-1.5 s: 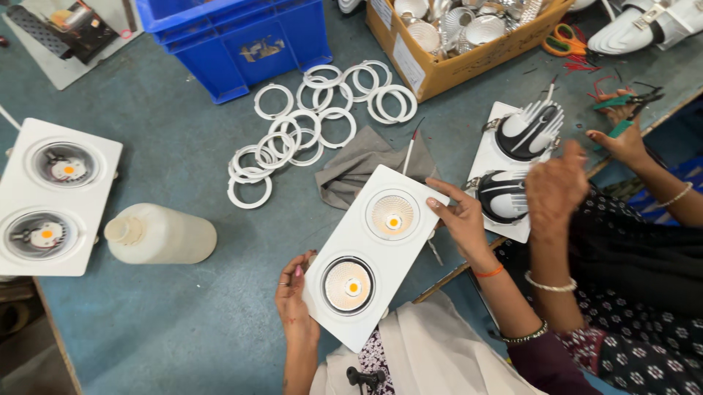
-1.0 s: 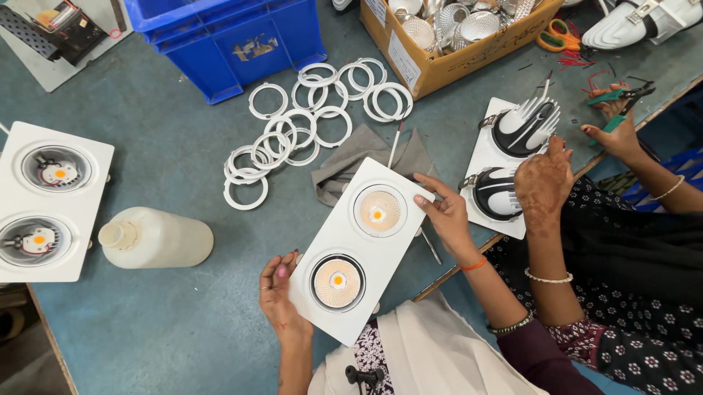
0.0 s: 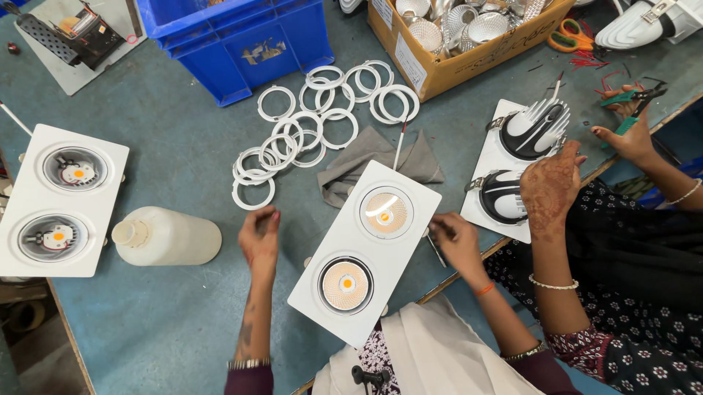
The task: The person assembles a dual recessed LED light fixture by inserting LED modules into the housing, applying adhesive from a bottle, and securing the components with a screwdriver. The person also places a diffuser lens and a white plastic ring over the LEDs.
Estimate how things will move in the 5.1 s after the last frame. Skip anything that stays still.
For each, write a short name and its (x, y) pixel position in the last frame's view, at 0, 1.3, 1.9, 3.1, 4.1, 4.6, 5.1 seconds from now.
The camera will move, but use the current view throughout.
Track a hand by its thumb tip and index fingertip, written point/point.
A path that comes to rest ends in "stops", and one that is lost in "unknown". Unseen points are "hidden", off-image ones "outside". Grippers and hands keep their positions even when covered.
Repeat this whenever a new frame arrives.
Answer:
white plastic ring: (278, 151) (333, 230) (350, 283) (343, 298) (343, 302) (294, 287) (260, 302)
left hand: (278, 213)/(271, 206) (322, 240)/(319, 231) (328, 280)/(323, 270) (326, 301)/(319, 287) (329, 303)/(324, 289) (275, 302)/(263, 290) (234, 316)/(226, 306)
right hand: (435, 227)/(431, 219) (388, 244)/(381, 218) (366, 261)/(348, 245) (375, 289)/(355, 267) (374, 284)/(355, 264) (371, 279)/(357, 267) (356, 304)/(337, 290)

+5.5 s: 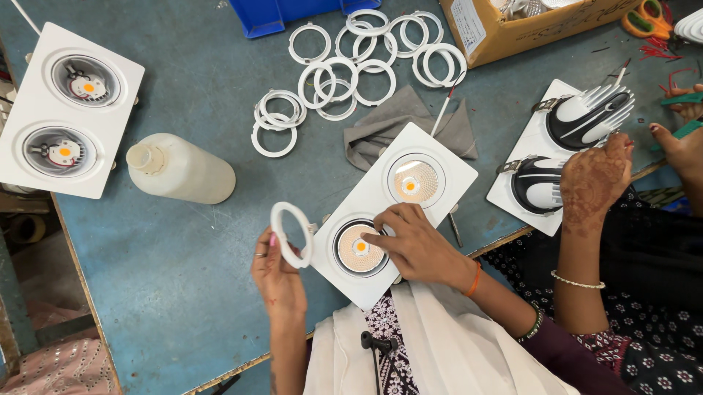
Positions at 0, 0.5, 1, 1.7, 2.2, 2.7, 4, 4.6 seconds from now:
white plastic ring: (291, 235) (311, 232) (351, 240) (360, 243) (364, 251) (359, 247) stops
left hand: (273, 238)/(276, 226) (295, 235)/(301, 223) (321, 237)/(322, 227) (337, 239)/(337, 229) (347, 250)/(346, 237) (333, 242)/(333, 229) (333, 240)/(337, 227) (339, 240)/(303, 203)
right hand: (387, 252)/(361, 239) (403, 267)/(374, 266) (399, 234)/(404, 225) (391, 238)/(380, 214) (394, 244)/(380, 217) (390, 244)/(376, 218) (383, 249)/(377, 217) (382, 248)/(375, 218)

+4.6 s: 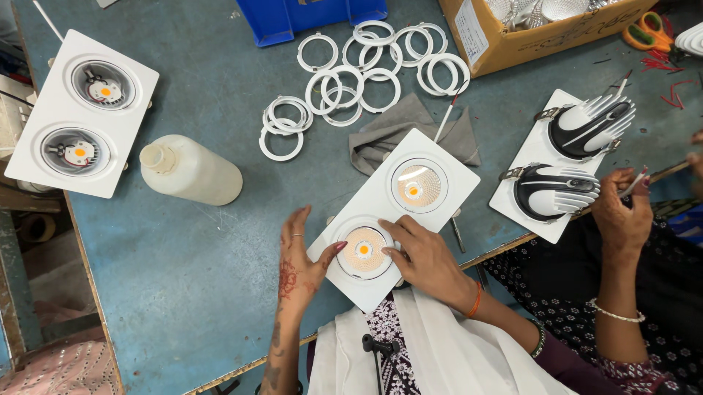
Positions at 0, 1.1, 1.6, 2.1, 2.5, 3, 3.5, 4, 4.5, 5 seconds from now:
green-handled screwdriver: (455, 226) (455, 226) (455, 224) (455, 223) (474, 215) (526, 213) (387, 261) (388, 262) (382, 269) (409, 260)
left hand: (344, 244)/(310, 207) (348, 257)/(334, 259) (345, 246)/(314, 220) (342, 249)/(314, 225) (355, 270)/(334, 240) (311, 253)/(326, 238) (314, 240)/(333, 220) stops
right hand: (386, 253)/(380, 223) (382, 241)/(372, 222) (453, 210)/(448, 204) (454, 232)/(469, 226) (484, 232)/(489, 228) (512, 239)/(498, 244) (429, 281)/(399, 253) (423, 278)/(386, 254) (421, 284)/(384, 262) (449, 278)/(420, 255)

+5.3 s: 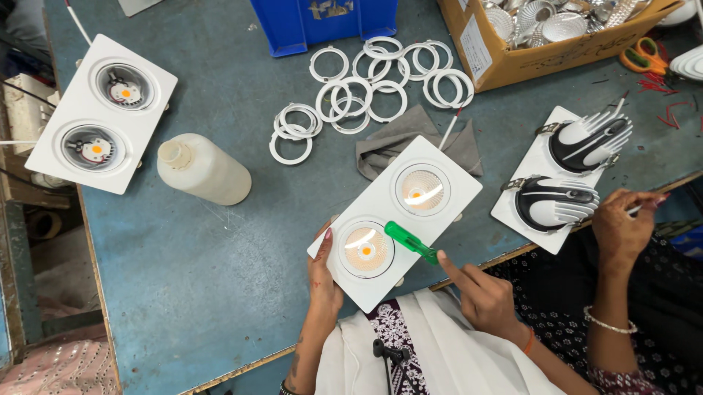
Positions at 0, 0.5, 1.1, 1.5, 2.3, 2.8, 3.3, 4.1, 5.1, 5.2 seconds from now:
green-handled screwdriver: (434, 257) (430, 253) (467, 263) (456, 265) (425, 278) (398, 274) (438, 235) (448, 256) (436, 288) (430, 297)
left hand: (329, 235)/(333, 222) (356, 234)/(345, 206) (384, 242)/(346, 202) (386, 243)/(351, 205) (346, 225)/(352, 203) (340, 229)/(353, 205) (342, 225)/(352, 206) stops
right hand: (472, 281)/(444, 252) (455, 271)/(435, 244) (489, 282)/(475, 256) (492, 287)/(459, 264) (456, 286)/(427, 269) (438, 279)/(397, 262) (466, 257)/(435, 231) (486, 276)/(451, 250) (473, 302)/(437, 285) (470, 298)/(435, 283)

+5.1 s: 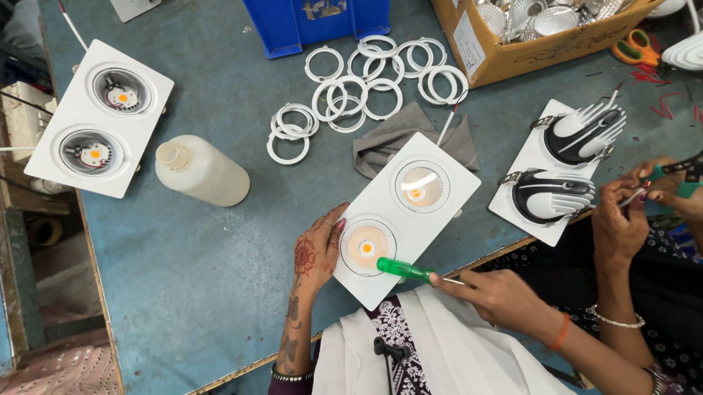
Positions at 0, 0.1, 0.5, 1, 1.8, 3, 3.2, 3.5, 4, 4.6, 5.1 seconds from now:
green-handled screwdriver: (428, 275) (424, 283) (410, 266) (401, 263) (472, 171) (501, 169) stops
left hand: (341, 221)/(345, 204) (340, 223)/(344, 206) (333, 225)/(344, 205) (336, 219)/(347, 202) (335, 225)/(306, 209) (339, 229)/(321, 207) (339, 230)/(322, 207) (341, 230)/(324, 207) (347, 229)/(327, 202) (361, 236)/(342, 211) (363, 239)/(345, 215)
right hand: (470, 292)/(433, 277) (466, 288)/(431, 274) (448, 276)/(414, 261) (428, 278)/(398, 259) (471, 210)/(470, 190) (446, 202)/(442, 196) (430, 215)/(425, 210) (416, 227)/(412, 224) (387, 251)/(379, 242) (376, 278)/(371, 244) (374, 274)/(374, 235)

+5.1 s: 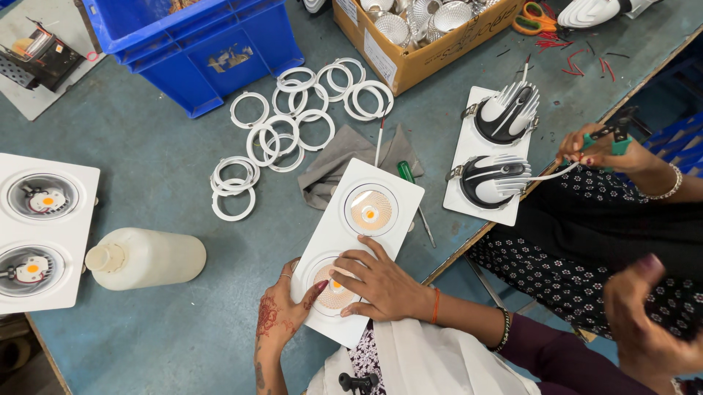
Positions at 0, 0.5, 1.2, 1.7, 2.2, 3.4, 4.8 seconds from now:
left hand: (326, 283)/(304, 262) (328, 280)/(304, 264) (332, 279)/(308, 267) (336, 281)/(310, 269) (338, 284)/(307, 269) (338, 284)/(311, 274) (317, 277)/(281, 268)
right hand: (344, 318)/(334, 277) (344, 315)/(334, 273) (352, 313)/(342, 271) (353, 312)/(344, 272) (356, 312)/(346, 273) (363, 313)/(350, 277) (400, 186)/(405, 161)

